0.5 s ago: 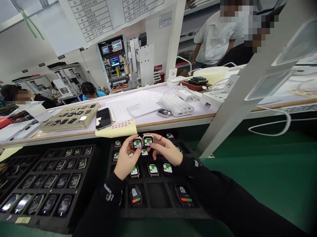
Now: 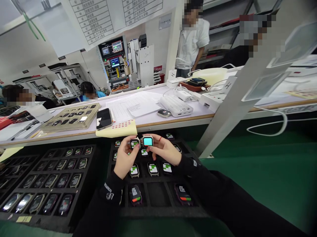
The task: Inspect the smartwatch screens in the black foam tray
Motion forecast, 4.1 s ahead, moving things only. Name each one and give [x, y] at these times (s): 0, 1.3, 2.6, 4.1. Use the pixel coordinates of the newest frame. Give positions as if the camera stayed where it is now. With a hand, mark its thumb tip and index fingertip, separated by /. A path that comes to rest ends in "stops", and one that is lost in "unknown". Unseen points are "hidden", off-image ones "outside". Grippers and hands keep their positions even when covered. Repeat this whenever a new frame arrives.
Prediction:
smartwatch with gold case: [135, 144] [116, 197] [116, 197] hidden
smartwatch with gold case: [148, 141] [148, 159] [157, 194] [157, 194]
smartwatch with gold case: [134, 170] [134, 170] [134, 173] [142, 150]
smartwatch with gold case: hidden hidden [190, 168] [153, 148]
left hand: [139, 145]/[135, 137] [117, 167]/[122, 165] [130, 163]/[134, 169] [139, 149]/[141, 143]
right hand: [147, 148]/[143, 136] [149, 172]/[140, 152] [188, 156]/[189, 163] [150, 147]/[148, 143]

